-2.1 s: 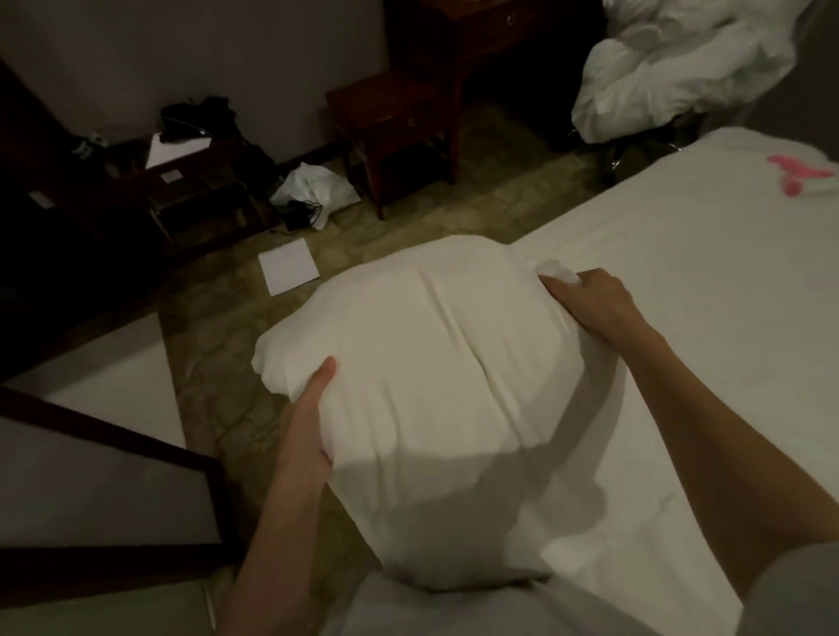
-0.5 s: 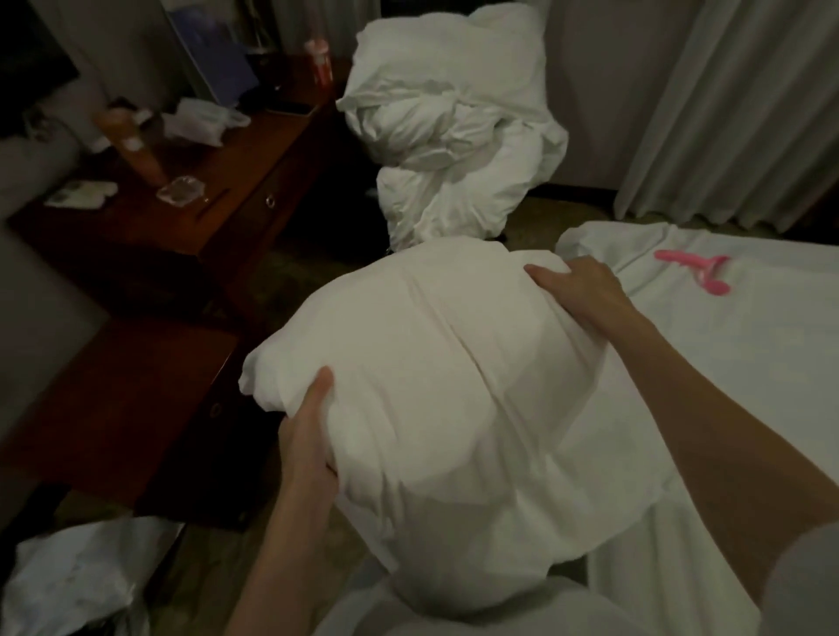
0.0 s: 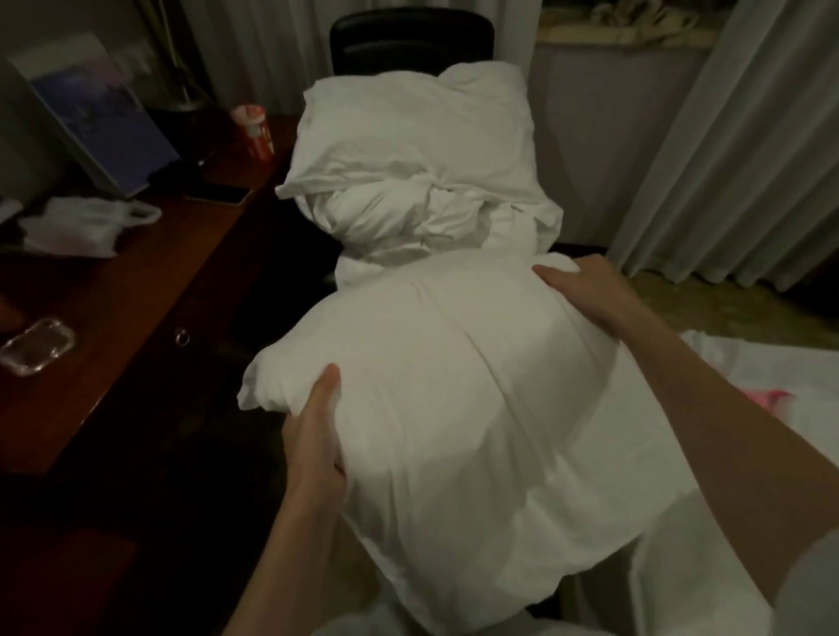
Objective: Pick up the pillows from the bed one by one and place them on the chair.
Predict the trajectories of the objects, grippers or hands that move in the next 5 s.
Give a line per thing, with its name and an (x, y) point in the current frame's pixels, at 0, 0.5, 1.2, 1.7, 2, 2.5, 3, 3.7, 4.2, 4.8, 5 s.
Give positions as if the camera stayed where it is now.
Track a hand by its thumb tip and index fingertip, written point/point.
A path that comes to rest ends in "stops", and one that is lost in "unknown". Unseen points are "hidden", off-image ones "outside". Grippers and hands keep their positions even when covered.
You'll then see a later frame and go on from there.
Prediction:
white pillow: (465, 426) (467, 159) (409, 87) (412, 67) (418, 88) (421, 95) (421, 95) hidden hidden hidden hidden
left hand: (333, 369)/(319, 385) (409, 126)/(384, 144) (403, 56)/(403, 97) (430, 32)/(416, 81) (433, 21)/(428, 7) (443, 80)/(441, 72) (580, 146)/(579, 155) (618, 520)/(600, 520) outside unknown
right hand: (530, 259)/(546, 264) (527, 54)/(525, 53) outside (470, 37)/(477, 23) (509, 65)/(535, 91) (535, 100)/(555, 93) (602, 205)/(597, 212) (529, 580)/(532, 570) outside outside unknown

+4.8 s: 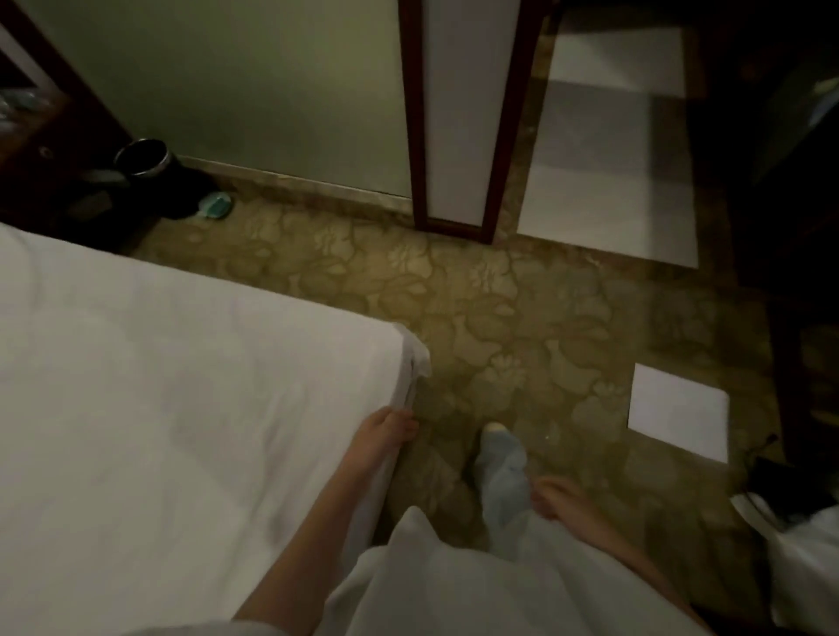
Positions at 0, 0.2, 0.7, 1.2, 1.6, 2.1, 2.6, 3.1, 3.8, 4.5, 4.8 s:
left hand: (406, 411)/(419, 419) (413, 339)/(419, 346) (357, 228)/(368, 232) (261, 123)/(271, 124) (188, 145)/(196, 139) (21, 134)/(40, 143) outside outside outside outside outside
right hand: (538, 491)/(528, 493) (528, 357)/(520, 359) (432, 194)/(429, 200) (358, 109)/(358, 113) (222, 95)/(221, 97) (103, 89)/(100, 92) outside outside outside outside outside

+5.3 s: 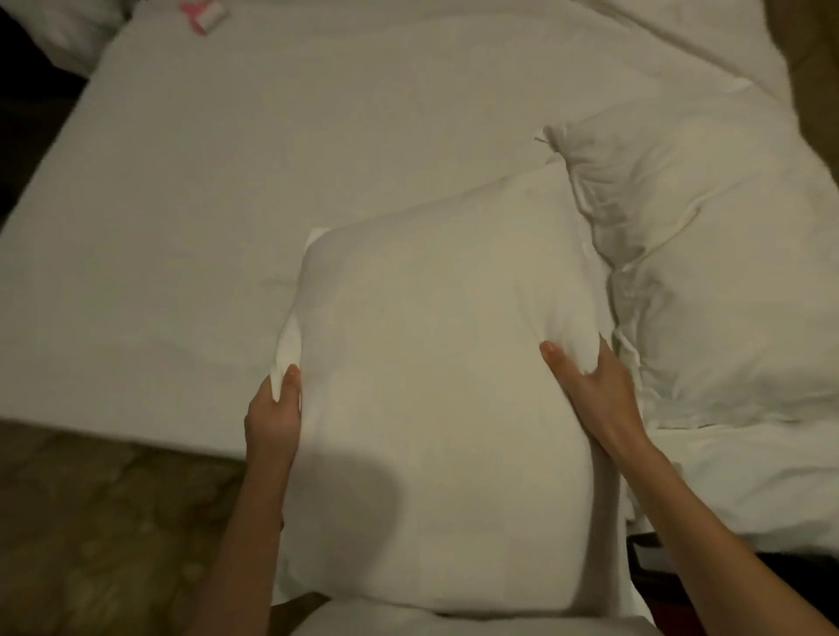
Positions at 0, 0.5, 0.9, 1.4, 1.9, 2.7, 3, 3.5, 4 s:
white pillow with flat border: (446, 400) (162, 457) outside outside outside outside outside outside outside
left hand: (289, 365)/(288, 370) outside outside outside outside outside outside outside outside
right hand: (545, 341)/(561, 326) (192, 369)/(228, 337) outside outside outside outside outside outside outside

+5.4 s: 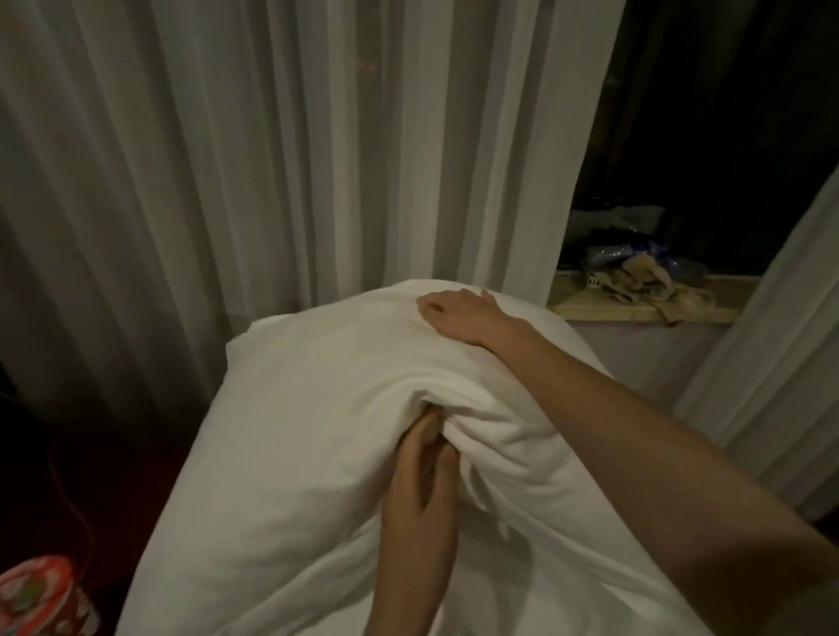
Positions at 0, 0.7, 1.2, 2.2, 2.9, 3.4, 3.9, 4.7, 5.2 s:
white pillow with flat border: (380, 433) (438, 416) hidden hidden hidden hidden hidden hidden hidden
left hand: (455, 444)/(449, 404) (454, 341)/(442, 317) (479, 394)/(473, 357) unknown
right hand: (423, 302)/(414, 306) (627, 393)/(643, 408) (692, 468)/(687, 479) unknown

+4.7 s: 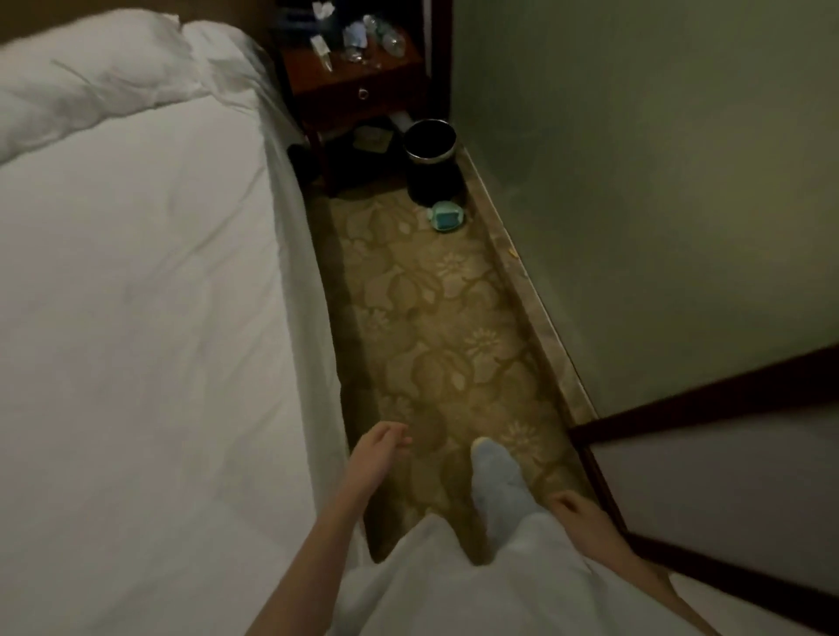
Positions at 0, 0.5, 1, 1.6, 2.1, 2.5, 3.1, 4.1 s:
wrinkled white pillow: (92, 72) (92, 72) (92, 72) (92, 72) (92, 72) (92, 72) (91, 98) (51, 10)
left hand: (398, 425)/(412, 430) (332, 331)/(342, 340) (286, 122)/(298, 130) (232, 109)/(242, 108) (172, 51)/(183, 56) (125, 33)/(135, 35) (59, 84)/(88, 122) outside
right hand: (550, 500)/(540, 504) (432, 242)/(431, 250) (400, 154)/(403, 165) (275, 48)/(276, 57) (251, 35)/(249, 37) (195, 31)/(193, 30) (57, 43)/(65, 42) outside

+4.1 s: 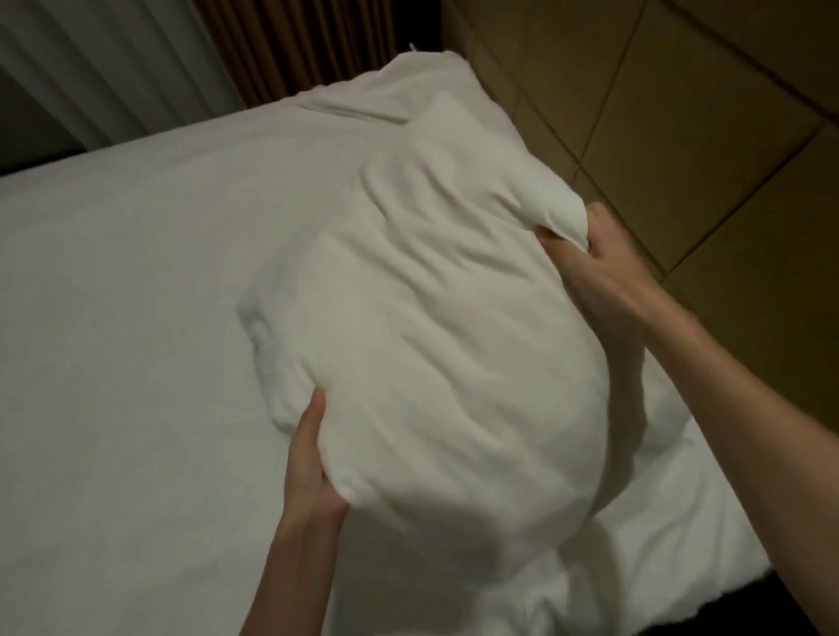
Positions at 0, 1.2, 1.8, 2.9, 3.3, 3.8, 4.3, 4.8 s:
wrinkled white pillow: (446, 341) outside outside outside outside outside outside outside
right hand: (541, 219)/(552, 205) outside outside outside outside outside outside outside

